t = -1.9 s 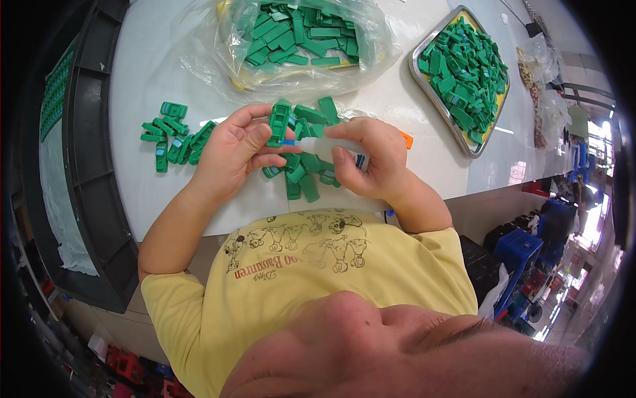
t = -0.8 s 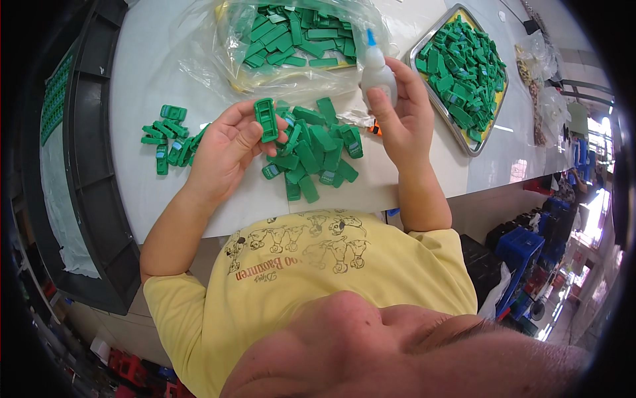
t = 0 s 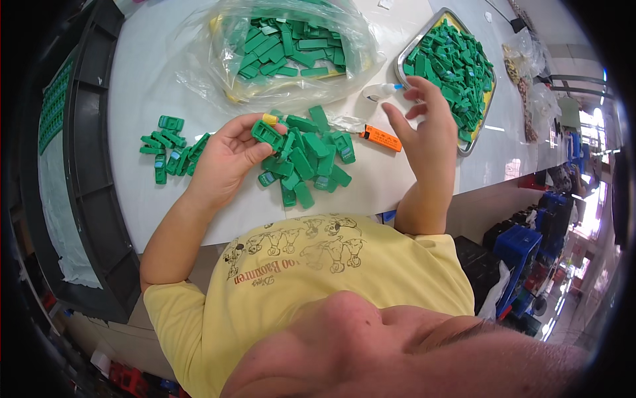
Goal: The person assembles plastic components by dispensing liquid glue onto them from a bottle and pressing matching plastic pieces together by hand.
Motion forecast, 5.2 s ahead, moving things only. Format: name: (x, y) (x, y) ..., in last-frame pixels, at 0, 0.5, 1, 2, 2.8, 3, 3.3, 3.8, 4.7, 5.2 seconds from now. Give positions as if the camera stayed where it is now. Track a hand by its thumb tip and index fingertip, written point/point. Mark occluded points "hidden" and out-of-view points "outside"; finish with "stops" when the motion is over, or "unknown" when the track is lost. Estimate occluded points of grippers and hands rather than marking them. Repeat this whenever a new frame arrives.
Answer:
green toy car shell: (268, 135) (260, 157) (343, 205) (297, 131) (282, 129) (286, 132) (287, 138) (287, 145) (282, 143) (280, 152)
flat green base plate: hidden hidden hidden (360, 109) (354, 119) (333, 127) (304, 145) (286, 149) (282, 138) (280, 147)
left hand: (267, 145)/(270, 117) (262, 169)/(265, 140) (344, 219)/(344, 183) (300, 141)/(295, 114) (285, 138)/(280, 112) (291, 143)/(283, 116) (291, 151)/(282, 124) (288, 158)/(286, 134) (273, 141)/(273, 115) (281, 156)/(274, 123)
right hand: (393, 107)/(410, 81) (304, 85)/(305, 74) (380, 119)/(385, 105) (355, 135)/(364, 86) (349, 126)/(352, 107) (343, 129)/(346, 105) (319, 146)/(319, 130) (302, 147)/(314, 128) (300, 149)/(304, 137) (301, 155)/(307, 148)

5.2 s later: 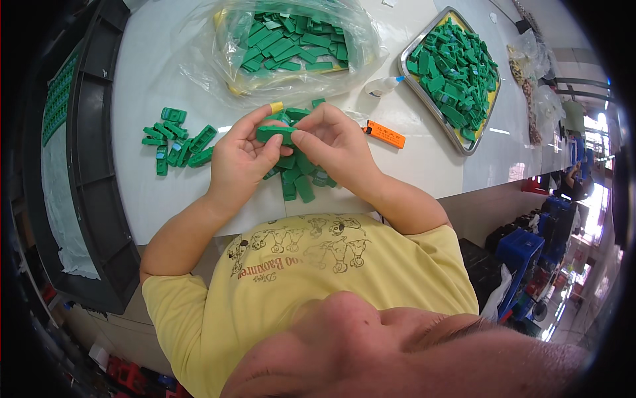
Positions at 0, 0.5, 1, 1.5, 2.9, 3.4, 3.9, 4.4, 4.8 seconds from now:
green toy car shell: (276, 135) (284, 125) (288, 122) (289, 118) (277, 127) (293, 142) hidden hidden hidden
flat green base plate: (276, 130) (284, 125) (288, 122) (289, 119) (275, 125) (292, 141) hidden hidden hidden
green toy car shell: (203, 138) (203, 138) (203, 138) (203, 138) (203, 138) (203, 138) (203, 138) (218, 127) (232, 117)
crumpled white tissue: hidden hidden hidden hidden (319, 114) (305, 118) (344, 117) (351, 123) (351, 123)
left hand: (277, 139)/(271, 108) (265, 134)/(267, 97) (267, 131)/(268, 94) (269, 131)/(271, 95) (279, 143)/(281, 104) (294, 156)/(299, 124) (259, 165)/(256, 136) (155, 157)/(152, 149) (186, 146)/(178, 123)
right hand: (297, 138)/(304, 132) (306, 120)/(307, 121) (311, 116)/(309, 117) (313, 115)/(310, 112) (331, 115)/(330, 100) (324, 120)/(325, 110) (347, 107)/(339, 106) (382, 110)/(393, 100) (363, 104)/(384, 78)

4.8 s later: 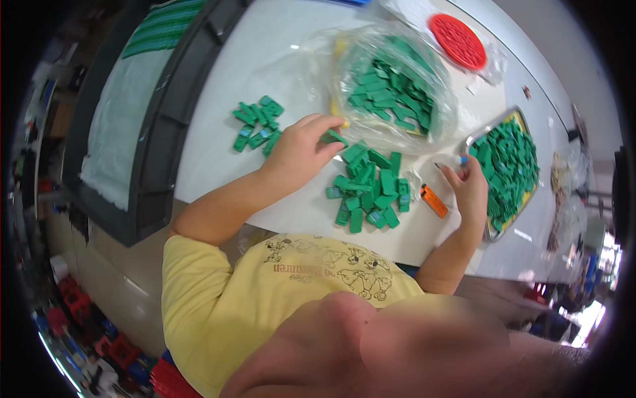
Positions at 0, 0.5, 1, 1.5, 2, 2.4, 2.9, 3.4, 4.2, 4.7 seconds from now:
white glue bottle with blue nozzle: (448, 162) (455, 156) (436, 160) (423, 171) (416, 174) (412, 182) (412, 183) (428, 178) (405, 189) (399, 197)
green toy car shell: (335, 137) (346, 151) (359, 159) (360, 161) (360, 162) (360, 162) (360, 163) (359, 155) stops
left hand: (336, 143)/(342, 124) (392, 158)/(395, 143) (384, 149)/(394, 148) (380, 152)/(390, 146) (377, 150)/(386, 144) (375, 149)/(385, 147) (375, 149)/(387, 150) (381, 151)/(387, 133) (385, 153)/(393, 138) (388, 148)/(394, 137)
right hand: (446, 170)/(463, 157) (469, 163)/(476, 165) (457, 165)/(452, 155) (439, 166)/(441, 160) (422, 165)/(432, 160) (412, 169)/(428, 161) (411, 172)/(429, 162) (441, 169)/(448, 161) (416, 183)/(433, 167) (412, 188)/(431, 174)

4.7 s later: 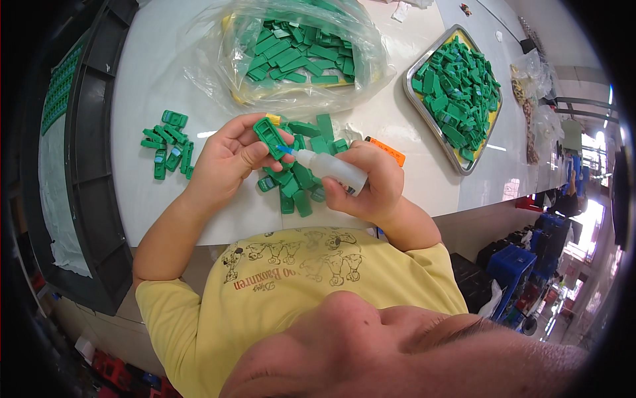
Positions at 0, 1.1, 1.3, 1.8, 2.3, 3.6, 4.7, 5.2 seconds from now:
white glue bottle with blue nozzle: (334, 171) (349, 154) (345, 154) (346, 160) (336, 164) (392, 108) (365, 103) (365, 103)
green toy car shell: (271, 138) (278, 140) (277, 140) (273, 134) (270, 134) (254, 159) (214, 174) (234, 159)
flat green base plate: hidden hidden hidden hidden hidden hidden (259, 152) (246, 167)
left hand: (264, 143)/(275, 119) (269, 144)/(280, 122) (269, 145)/(280, 121) (265, 138)/(273, 116) (263, 137)/(272, 116) (249, 172)/(251, 139) (212, 189)/(207, 158) (232, 175)/(226, 149)
right hand: (318, 184)/(338, 158) (333, 164)/(354, 139) (329, 165)/(349, 141) (329, 170)/(349, 146) (328, 170)/(342, 148) (401, 106)/(424, 100) (267, 162)/(262, 147) (265, 160)/(267, 148)

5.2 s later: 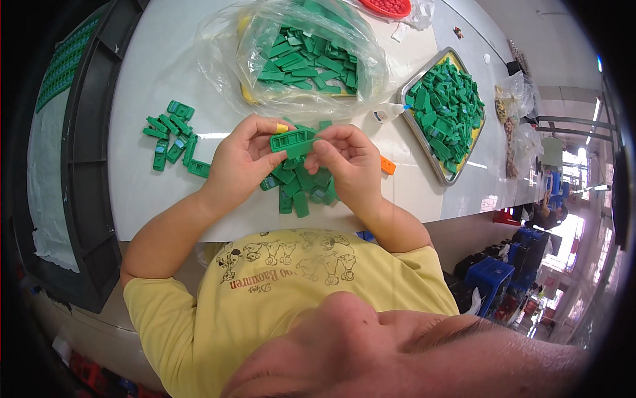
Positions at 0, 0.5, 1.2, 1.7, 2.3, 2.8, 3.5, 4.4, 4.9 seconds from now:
green toy car shell: (289, 140) (293, 143) (301, 144) (301, 143) (296, 143) (296, 143) (299, 145) (316, 147) (323, 147)
flat green base plate: (302, 148) (292, 148) (301, 140) (301, 139) (295, 139) (295, 140) (298, 142) (315, 145) (323, 145)
left hand: (285, 154)/(284, 130) (282, 154)/(288, 134) (293, 145)/(286, 113) (295, 145)/(288, 116) (296, 149)/(295, 133) (297, 150)/(296, 133) (299, 153)/(297, 135) (315, 153)/(317, 136) (322, 155)/(322, 138)
right hand: (322, 143)/(322, 134) (304, 148)/(314, 140) (312, 148)/(320, 132) (314, 148)/(316, 141) (311, 151)/(315, 133) (311, 151)/(319, 139) (315, 151)/(321, 144) (328, 162)/(340, 160) (335, 164)/(349, 160)

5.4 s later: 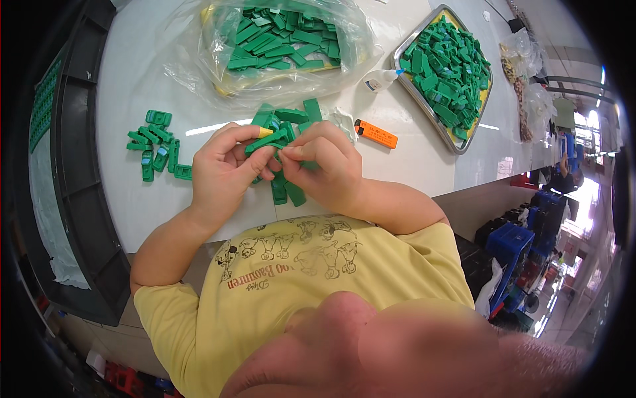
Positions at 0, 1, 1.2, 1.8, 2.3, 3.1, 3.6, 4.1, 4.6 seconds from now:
green toy car shell: (266, 142) (262, 149) (264, 147) (270, 141) (266, 139) (277, 141) (287, 144) (289, 143) (279, 155)
flat green base plate: (265, 140) (262, 147) (264, 145) (270, 140) (266, 139) (277, 140) (287, 144) (289, 143) (278, 153)
left hand: (268, 153)/(267, 133) (268, 154)/(267, 140) (267, 152)/(269, 139) (263, 146)/(273, 125) (254, 141)/(269, 126) (264, 146)/(270, 143) (269, 144)/(275, 156) (275, 146)/(278, 155) (287, 160)/(290, 155)
right hand: (283, 158)/(295, 152) (281, 154)/(283, 140) (281, 153)/(283, 141) (291, 137)/(287, 132) (292, 134)/(283, 131) (295, 141)/(296, 131) (306, 142)/(306, 139) (307, 138)/(300, 134) (297, 156)/(297, 145)

